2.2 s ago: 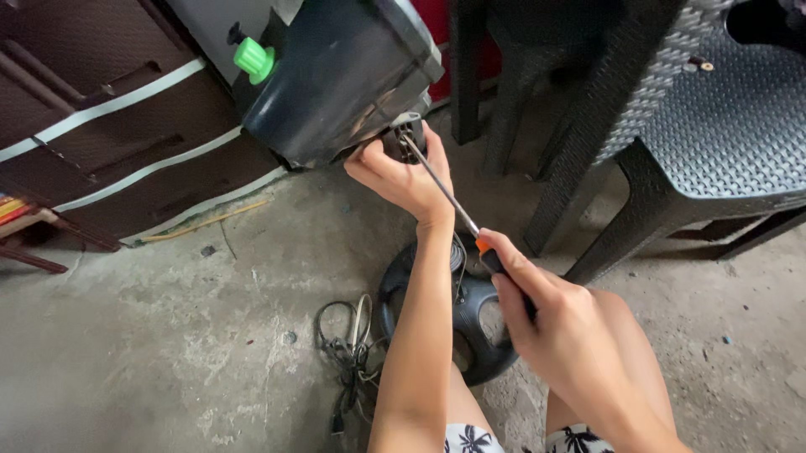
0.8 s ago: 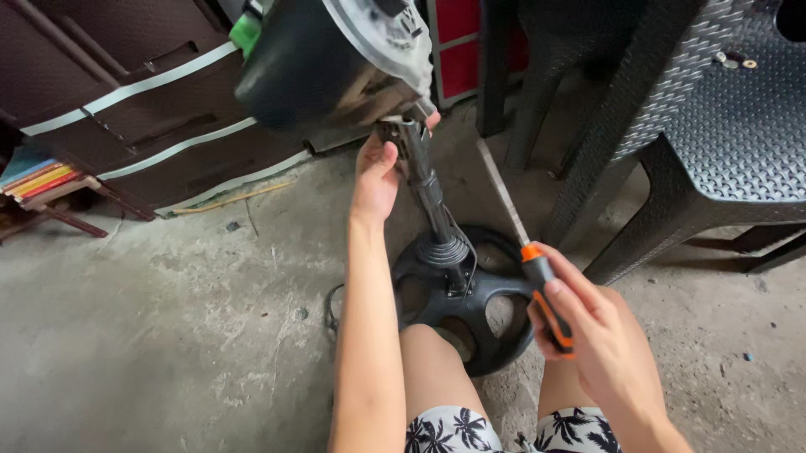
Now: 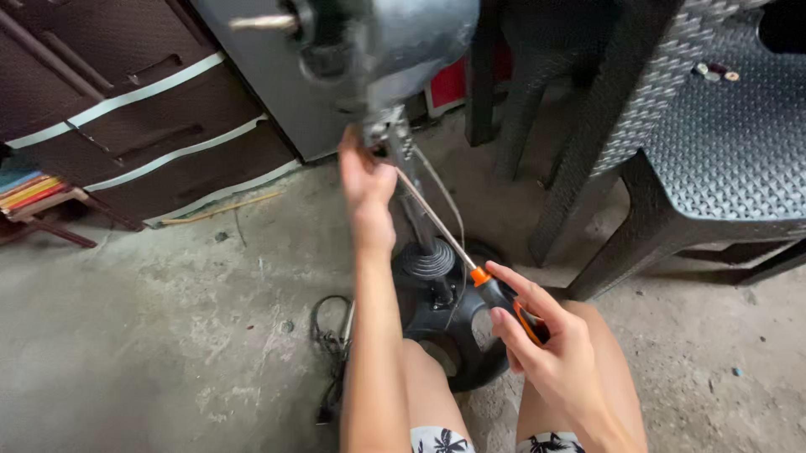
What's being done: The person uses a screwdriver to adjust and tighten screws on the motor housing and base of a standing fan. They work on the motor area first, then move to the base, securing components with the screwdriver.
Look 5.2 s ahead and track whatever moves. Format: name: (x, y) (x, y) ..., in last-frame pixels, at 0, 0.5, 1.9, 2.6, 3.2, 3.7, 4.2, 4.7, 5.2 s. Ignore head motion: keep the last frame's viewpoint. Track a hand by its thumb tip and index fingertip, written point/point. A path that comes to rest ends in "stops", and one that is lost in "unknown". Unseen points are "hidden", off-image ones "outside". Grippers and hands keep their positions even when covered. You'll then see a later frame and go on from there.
large orange and black screwdriver: (480, 276) (478, 273) (482, 246) (472, 251) (481, 244) (513, 335) (483, 336) (481, 320) (486, 322)
left hand: (403, 154)/(365, 112) (361, 138)/(413, 139) (358, 142)/(369, 128) (358, 143)/(351, 121) (383, 146)/(364, 130) (449, 267)/(401, 237) (441, 302)/(403, 271) (423, 287)/(425, 285) (442, 285)/(415, 263)
right hand: (498, 314)/(497, 268) (497, 315)/(498, 266) (515, 256)/(477, 241) (499, 281)/(481, 248) (495, 283)/(494, 233) (517, 359)/(512, 358) (492, 354)/(500, 338) (492, 336)/(492, 323) (493, 329)/(497, 328)

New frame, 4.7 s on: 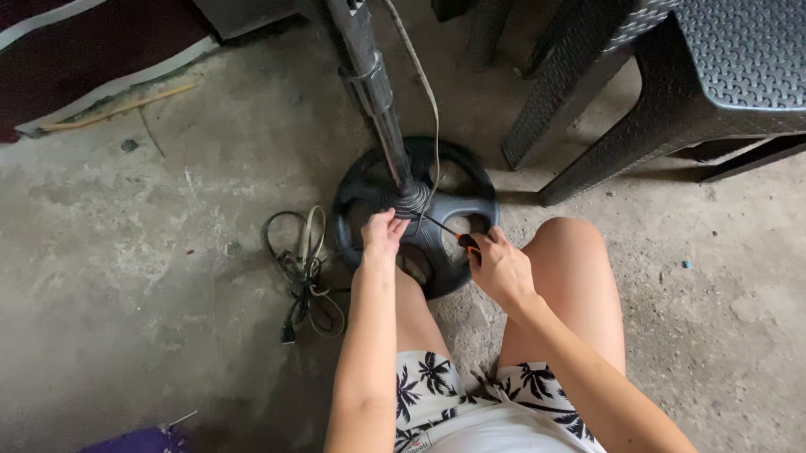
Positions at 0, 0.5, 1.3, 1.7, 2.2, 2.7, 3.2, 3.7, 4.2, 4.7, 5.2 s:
black standing fan: (369, 88) (367, 84) (364, 82) (375, 120) (355, 128) (340, 154) (355, 140) (371, 108) (355, 135) (341, 143) (343, 144)
large orange and black screwdriver: (461, 238) (466, 240) (469, 259) (464, 247) (458, 255) (436, 214) (443, 209) (458, 200) (446, 193) (419, 186) (431, 247)
left hand: (392, 202)/(393, 199) (417, 200)/(384, 175) (409, 122)/(407, 133) (415, 151)/(414, 168) (403, 146)/(393, 151) (394, 242)/(382, 228) (411, 215)/(374, 204) (422, 147)/(403, 156) (408, 153)/(396, 152) (406, 185)/(386, 188) (398, 168)/(377, 170)
right hand: (472, 255)/(472, 241) (474, 247)/(477, 246) (456, 274)/(458, 278) (453, 268)/(455, 264) (450, 272)/(456, 264) (419, 231)/(418, 213) (422, 235)/(421, 210) (429, 215)/(438, 209) (421, 218)/(432, 205) (412, 216)/(408, 194) (429, 270)/(436, 241)

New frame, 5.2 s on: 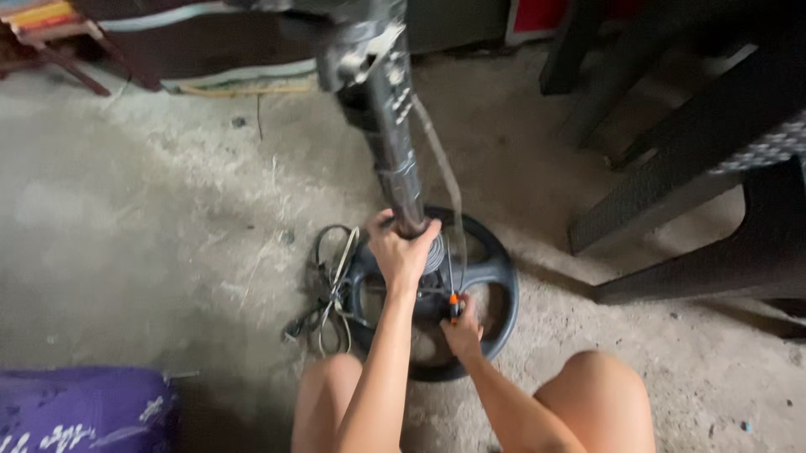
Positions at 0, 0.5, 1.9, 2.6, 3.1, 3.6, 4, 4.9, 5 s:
black standing fan: (398, 179) (320, 78) hidden hidden hidden hidden hidden hidden hidden
large orange and black screwdriver: (453, 301) (509, 264) hidden hidden hidden hidden hidden hidden hidden
left hand: (434, 221)/(414, 216) (418, 178)/(414, 174) unknown
right hand: (443, 323)/(461, 296) (467, 309)/(491, 272) outside outside outside outside outside unknown

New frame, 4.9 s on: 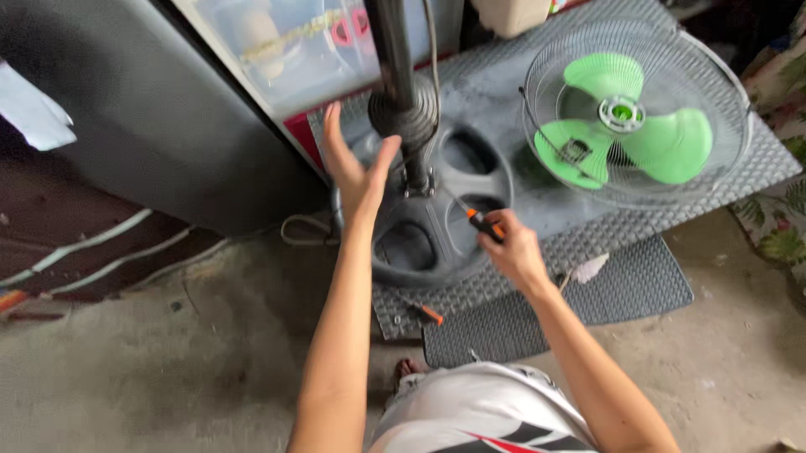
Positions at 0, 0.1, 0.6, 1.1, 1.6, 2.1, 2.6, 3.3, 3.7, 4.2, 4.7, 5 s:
black standing fan: (397, 63) (397, 63) (397, 63) (397, 63) (397, 63) outside outside outside (358, 3) outside (356, 7) (356, 9)
large orange and black screwdriver: (474, 215) (479, 212) (519, 233) (517, 299) stops
thin dark-handled screwdriver: (421, 308) (421, 308) (434, 301) (439, 269) (509, 164) outside outside outside (346, 30) outside outside outside
left hand: (390, 142)/(336, 112) (356, 191)/(336, 180) (439, 289)/(433, 311) (447, 264)/(453, 275) (386, 70)/(363, 50) outside outside outside outside outside outside outside
right hand: (481, 234)/(492, 215) (487, 231)/(501, 214) (504, 251)/(532, 232) (480, 256)/(485, 230) (519, 188)/(516, 163) (572, 43)/(591, 11) (532, 11)/outside outside (441, 38)/(408, 82) (513, 18)/(540, 5) (513, 2)/outside (516, 7)/(542, 10)

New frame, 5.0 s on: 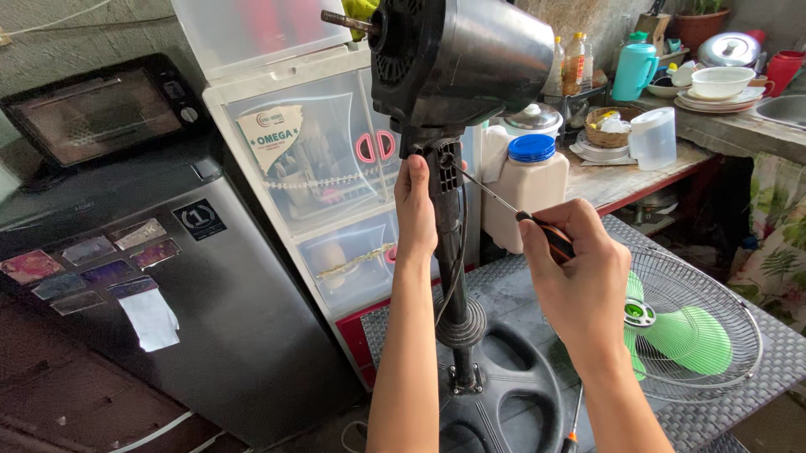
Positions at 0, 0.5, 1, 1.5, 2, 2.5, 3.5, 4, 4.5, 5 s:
left hand: (413, 157)/(445, 154) (415, 157)/(446, 154) (412, 156)/(443, 156) (414, 158)/(446, 153) (412, 156)/(445, 152) (412, 156)/(443, 153) (411, 158)/(440, 153) (414, 150)/(444, 148) (416, 148)/(440, 142) (418, 144)/(424, 131)
right hand: (527, 223)/(538, 224) (521, 218)/(533, 222) (530, 221)/(540, 223) (507, 214)/(521, 215) (502, 226)/(503, 214) (511, 219)/(521, 205) (507, 214)/(522, 216) (505, 203)/(505, 221) (510, 206)/(505, 226) (498, 206)/(508, 190)

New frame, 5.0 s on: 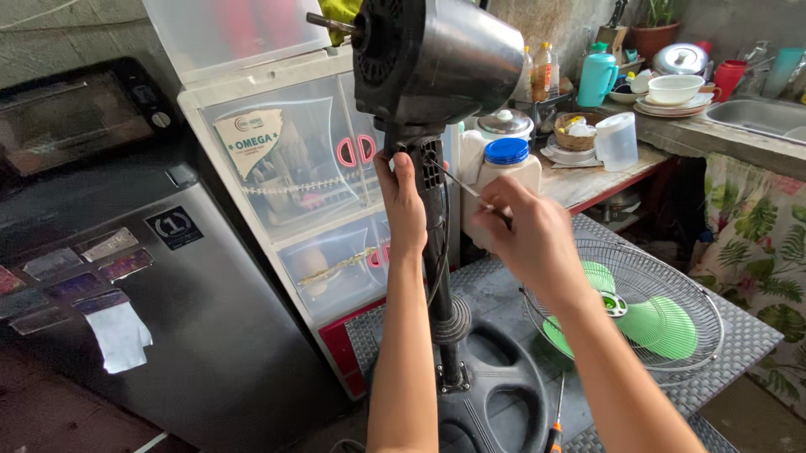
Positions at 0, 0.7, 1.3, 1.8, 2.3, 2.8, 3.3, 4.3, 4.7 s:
black standing fan: (436, 226) (437, 230) (395, 201) (316, 261) (398, 264) (461, 273) stops
large orange and black screwdriver: (555, 428) (555, 428) (555, 428) (555, 428) (553, 355) (524, 346) (509, 327) (500, 328) (498, 326)
thin dark-handled screwdriver: (494, 208) (483, 196) (559, 330) (546, 350) (546, 350) (546, 350) hidden hidden hidden
left hand: (396, 155)/(402, 143) (402, 149)/(397, 132) (484, 326)/(469, 308) (546, 445)/(525, 407) (452, 400)/(439, 384) (516, 414)/(517, 399) (463, 390)/(457, 379) (479, 381)/(473, 378) (479, 382)/(472, 377)
right hand: (474, 209)/(483, 193) (490, 217)/(473, 184) (545, 350)/(537, 338) (530, 417)/(545, 411) (534, 442)/(555, 426) (570, 451)/(568, 426) (524, 346)/(530, 324) (509, 344)/(524, 322) (513, 340)/(529, 324)

